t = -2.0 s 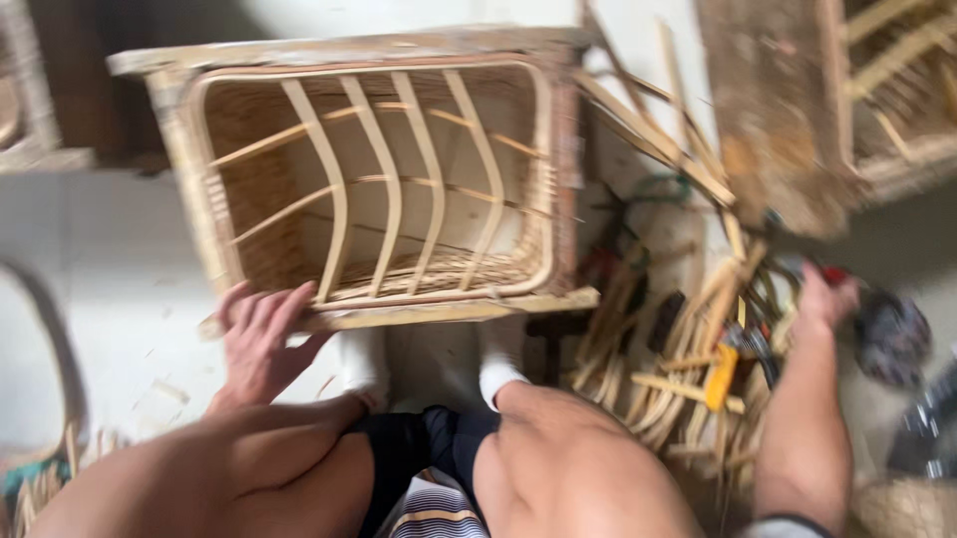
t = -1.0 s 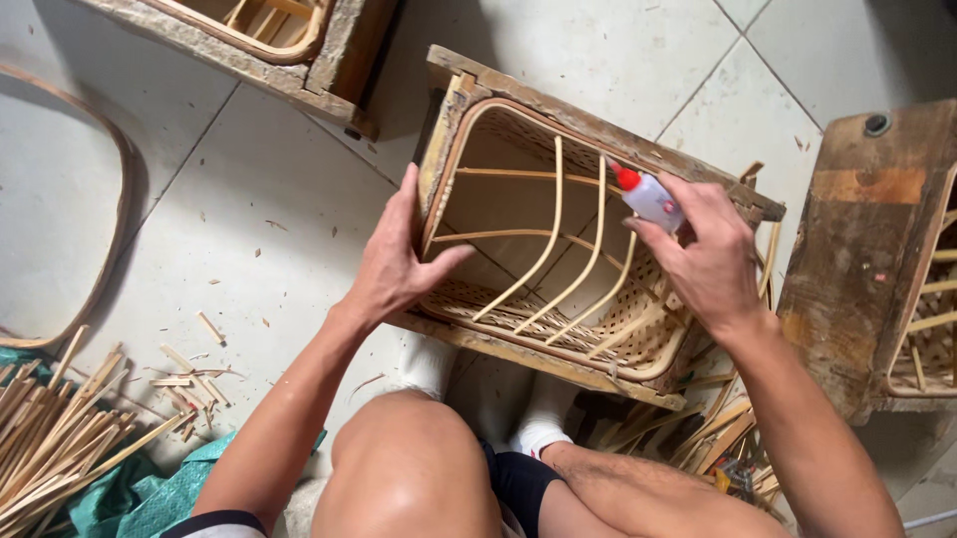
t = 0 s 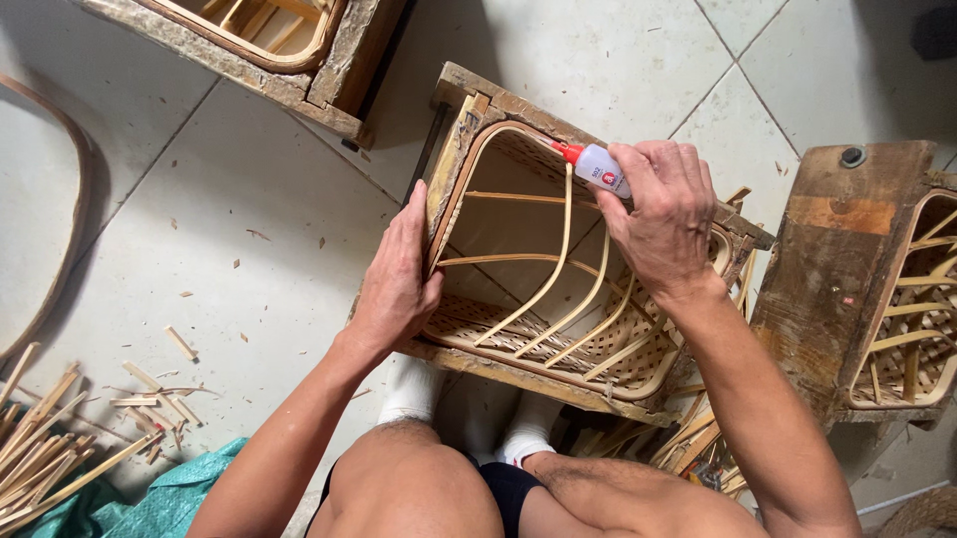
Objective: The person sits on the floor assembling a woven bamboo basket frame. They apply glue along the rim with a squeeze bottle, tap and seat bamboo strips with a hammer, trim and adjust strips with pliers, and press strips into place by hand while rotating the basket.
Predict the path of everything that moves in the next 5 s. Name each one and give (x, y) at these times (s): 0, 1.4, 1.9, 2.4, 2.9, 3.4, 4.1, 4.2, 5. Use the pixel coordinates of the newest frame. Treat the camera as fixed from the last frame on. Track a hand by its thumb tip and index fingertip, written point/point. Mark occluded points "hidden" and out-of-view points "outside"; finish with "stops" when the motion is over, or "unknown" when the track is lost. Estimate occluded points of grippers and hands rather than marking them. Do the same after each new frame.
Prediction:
small glue bottle with red nozzle: (600, 167) (653, 209) (692, 228) (683, 224) (699, 238) (741, 266) (755, 274) (759, 279) (682, 353)
left hand: (431, 273)/(415, 181) (421, 273)/(411, 184) (420, 275)/(404, 183) (416, 272)/(398, 181) (414, 273)/(396, 181) (407, 274)/(389, 181) (404, 273)/(387, 182) (401, 274)/(383, 182) (395, 265)/(368, 184)
right hand: (598, 193)/(615, 151) (647, 229)/(668, 197) (680, 241)/(708, 213) (682, 239)/(703, 212) (695, 249)/(718, 226) (734, 277)/(761, 254) (754, 281)/(776, 266) (757, 284)/(779, 273) (687, 356)/(672, 357)

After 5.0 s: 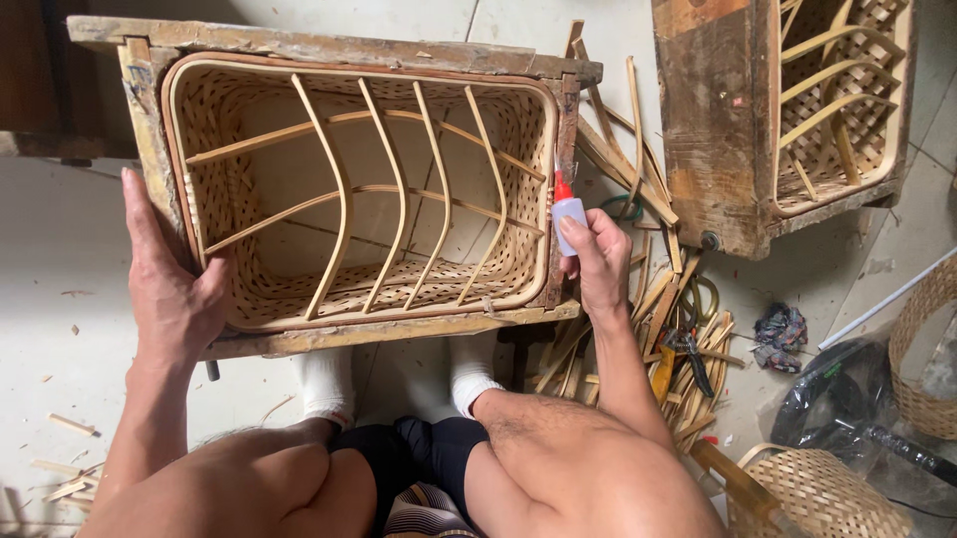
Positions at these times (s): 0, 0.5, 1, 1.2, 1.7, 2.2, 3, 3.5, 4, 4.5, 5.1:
small glue bottle with red nozzle: (568, 221) (571, 242) (565, 261) (568, 283) (563, 295) (561, 332) (577, 317) (584, 331) (563, 314) (548, 321) (553, 324)
left hand: (216, 253)/(116, 179) (211, 259)/(117, 176) (208, 260)/(117, 178) (213, 254)/(120, 176) (206, 255)/(121, 177) (206, 250)/(122, 180) (368, 301)/(377, 283) (456, 348)/(456, 342) (446, 354)/(469, 325) stops
right hand: (569, 221)/(565, 229) (572, 246)/(565, 249) (567, 261)/(561, 272) (570, 285)/(564, 292) (565, 295)/(560, 306) (563, 330)/(554, 342) (562, 333)/(582, 299) (569, 346)/(590, 316) (558, 330)/(567, 296) (556, 334)/(554, 302) (557, 336)/(556, 305)

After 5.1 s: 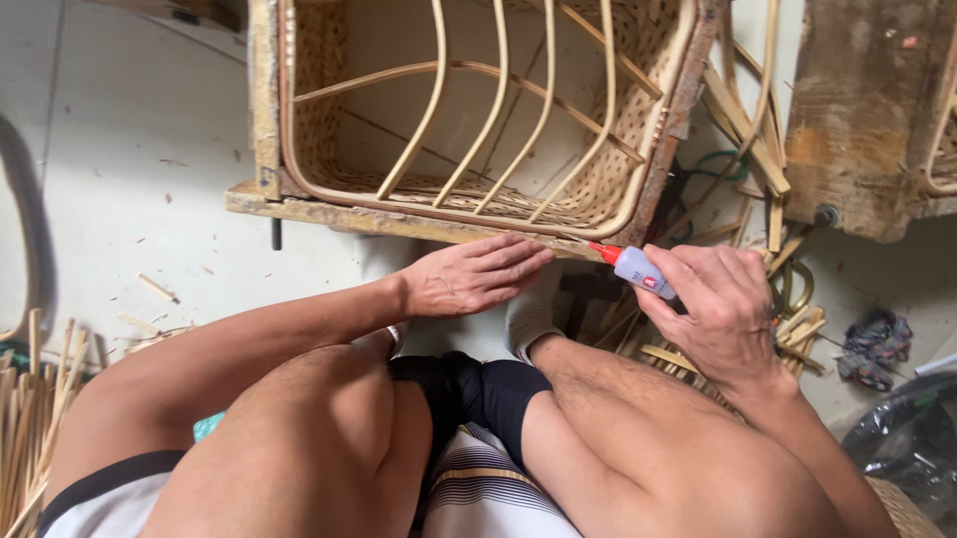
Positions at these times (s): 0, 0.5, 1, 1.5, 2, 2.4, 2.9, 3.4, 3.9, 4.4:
small glue bottle with red nozzle: (640, 271) (588, 254) (568, 251) (550, 239) (500, 228) (501, 229) (449, 214) (405, 198) (459, 177) (289, 24)
left hand: (503, 289)/(532, 265) (503, 291)/(531, 266) (433, 270)/(420, 285) (386, 217)/(401, 235) (394, 217)/(405, 235) (392, 216)/(403, 231) (391, 219)/(405, 230) (347, 207)/(367, 223) (341, 204)/(361, 220) (292, 155)/(280, 124)
right hand: (640, 286)/(649, 248) (595, 276)/(597, 233) (573, 267)/(573, 226) (557, 258)/(553, 215) (512, 250)/(502, 203) (505, 254)/(503, 202) (463, 236)/(453, 193) (417, 214)/(403, 177) (467, 199)/(456, 146) outside

